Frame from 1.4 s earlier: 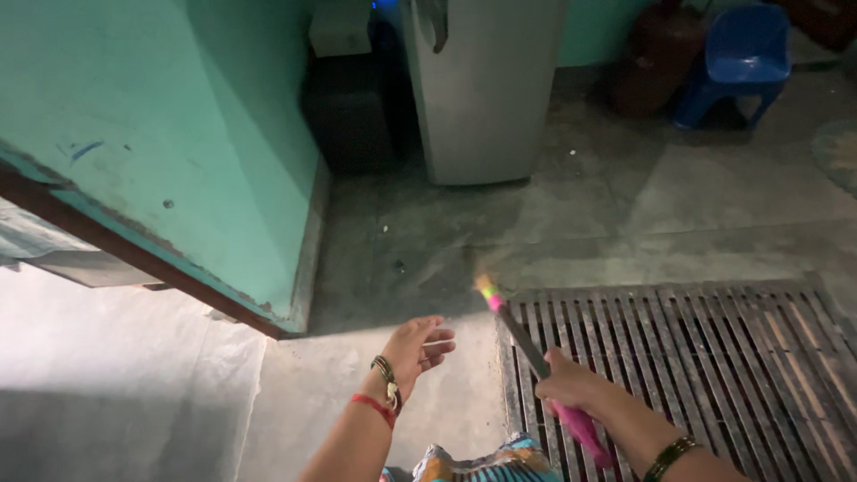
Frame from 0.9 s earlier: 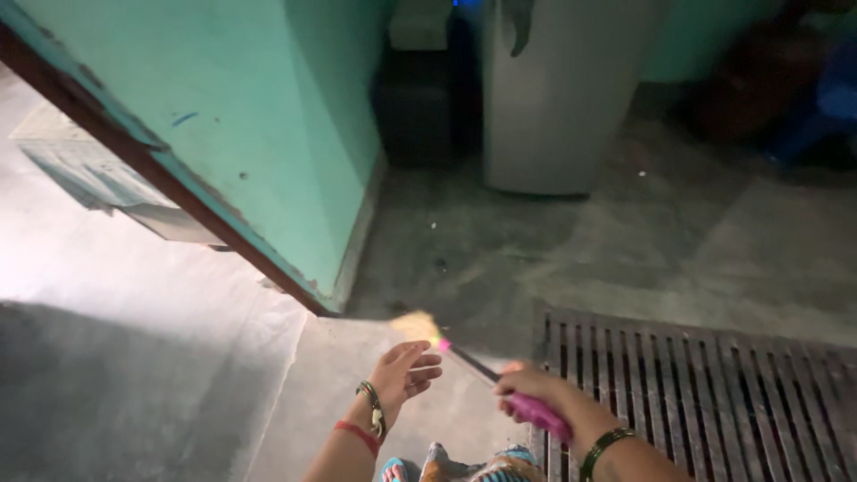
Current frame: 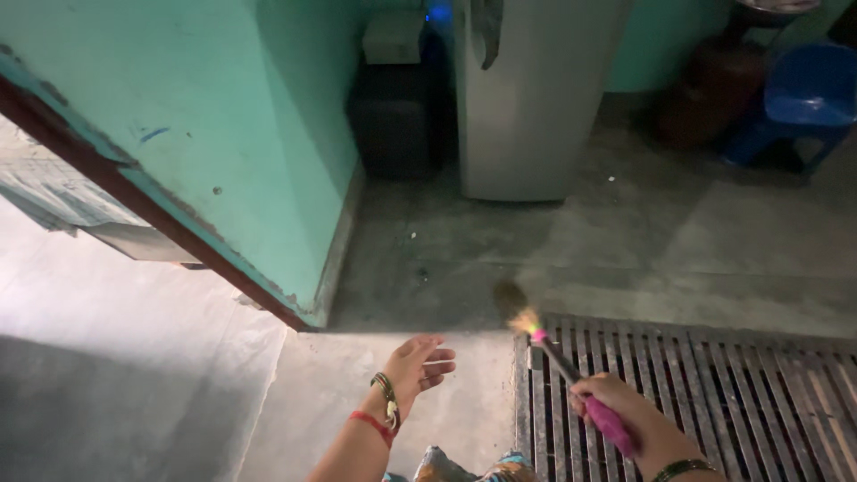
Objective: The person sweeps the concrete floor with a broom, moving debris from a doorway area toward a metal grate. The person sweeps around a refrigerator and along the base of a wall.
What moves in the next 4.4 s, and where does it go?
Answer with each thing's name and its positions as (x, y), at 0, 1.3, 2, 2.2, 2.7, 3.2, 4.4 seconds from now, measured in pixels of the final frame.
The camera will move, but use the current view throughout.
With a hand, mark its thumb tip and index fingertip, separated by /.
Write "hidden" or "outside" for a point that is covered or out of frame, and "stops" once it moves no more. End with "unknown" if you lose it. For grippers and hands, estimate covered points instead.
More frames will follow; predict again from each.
grass broom with pink handle: (556, 357) (435, 347) (473, 356) (490, 334) (365, 345) (346, 319) (404, 299)
left hand: (431, 342)/(440, 341) (310, 335)/(323, 337) (368, 318)/(380, 319) (345, 313)/(359, 314) (287, 311)/(304, 313) (254, 309)/(271, 311) (302, 293)/(316, 297)
right hand: (572, 391)/(573, 396) (453, 374)/(459, 375) (495, 389)/(501, 391) (492, 368)/(499, 368) (396, 377)/(403, 363) (364, 357)/(374, 343) (409, 346)/(424, 335)

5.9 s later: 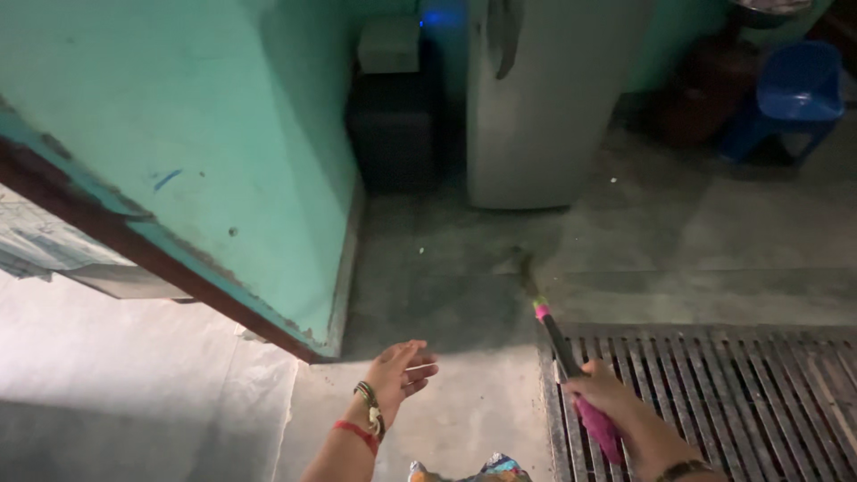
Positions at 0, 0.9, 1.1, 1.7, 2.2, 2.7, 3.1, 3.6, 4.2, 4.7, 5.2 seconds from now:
grass broom with pink handle: (557, 343) (629, 387) (655, 401) (543, 365) (446, 343) (424, 318) (383, 319) (447, 304) (453, 318) (470, 326) (379, 282)
left hand: (410, 343)/(421, 345) (504, 349)/(513, 352) (511, 348)/(520, 352) (492, 345)/(500, 347) (405, 318)/(416, 320) (334, 298)/(347, 298) (333, 295)/(345, 297) (335, 290)/(349, 293) (352, 283)/(366, 287) (361, 283)/(375, 288) (338, 270)/(352, 274)
right hand: (565, 388)/(573, 383) (677, 442)/(675, 423) (694, 454)/(696, 438) (579, 410)/(578, 392) (468, 377)/(471, 360) (442, 355)/(450, 351) (403, 355)/(407, 333) (445, 347)/(464, 337) (464, 357)/(472, 356) (481, 365)/(490, 367) (391, 326)/(404, 307)

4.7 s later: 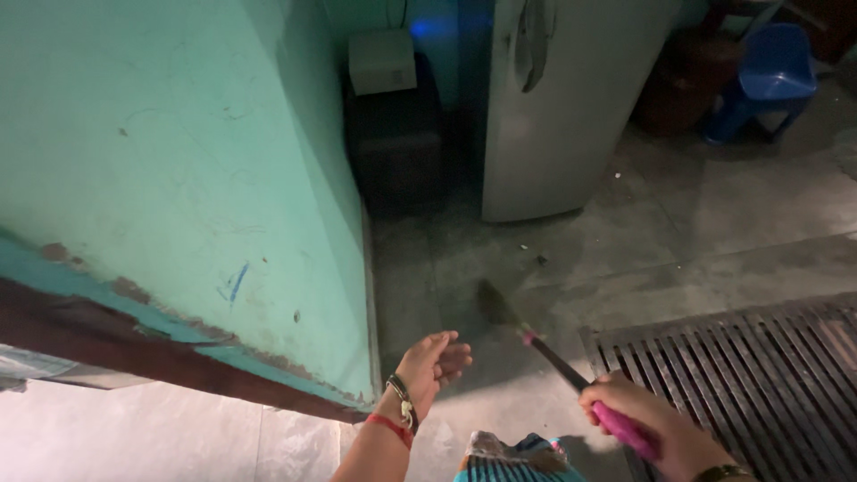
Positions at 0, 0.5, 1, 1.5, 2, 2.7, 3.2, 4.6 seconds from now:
grass broom with pink handle: (556, 361) (469, 335) (462, 292) (430, 276) (425, 261) (427, 212) (434, 234) (477, 285)
left hand: (441, 337)/(453, 338) (412, 325)/(424, 326) (376, 299)/(386, 299) (375, 276)/(384, 280) (386, 241)/(393, 251) (392, 236)/(398, 247) (390, 255)/(398, 264) (406, 318)/(414, 316)
right hand: (583, 405)/(587, 403) (503, 388)/(501, 358) (470, 328)/(477, 325) (443, 304)/(448, 312) (444, 294)/(449, 299) (434, 221)/(435, 227) (439, 268)/(438, 277) (478, 302)/(484, 307)

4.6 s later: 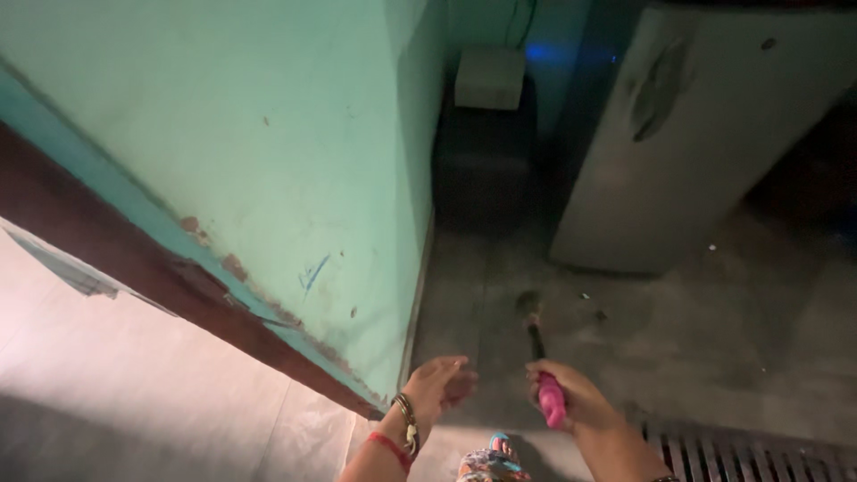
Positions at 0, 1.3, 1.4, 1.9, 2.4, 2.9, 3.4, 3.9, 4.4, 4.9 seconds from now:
grass broom with pink handle: (537, 344) (503, 268) (513, 263) (553, 237) (552, 222) (553, 212) (562, 154) (561, 231) (550, 241) (576, 277)
left hand: (455, 360)/(464, 359) (494, 255)/(498, 266) (491, 254)/(495, 263) (517, 215)/(520, 224) (513, 176)/(518, 186) (515, 172)/(516, 184) (520, 157)/(518, 173) (518, 191)/(519, 204) (530, 212)/(534, 224) (537, 204)/(542, 216)
right hand: (534, 364)/(540, 371) (528, 287)/(526, 295) (539, 280)/(535, 289) (566, 263)/(562, 269) (567, 247)/(559, 254) (567, 219)/(559, 228) (562, 174)/(555, 183) (575, 240)/(565, 248) (562, 264)/(557, 270) (597, 306)/(588, 315)

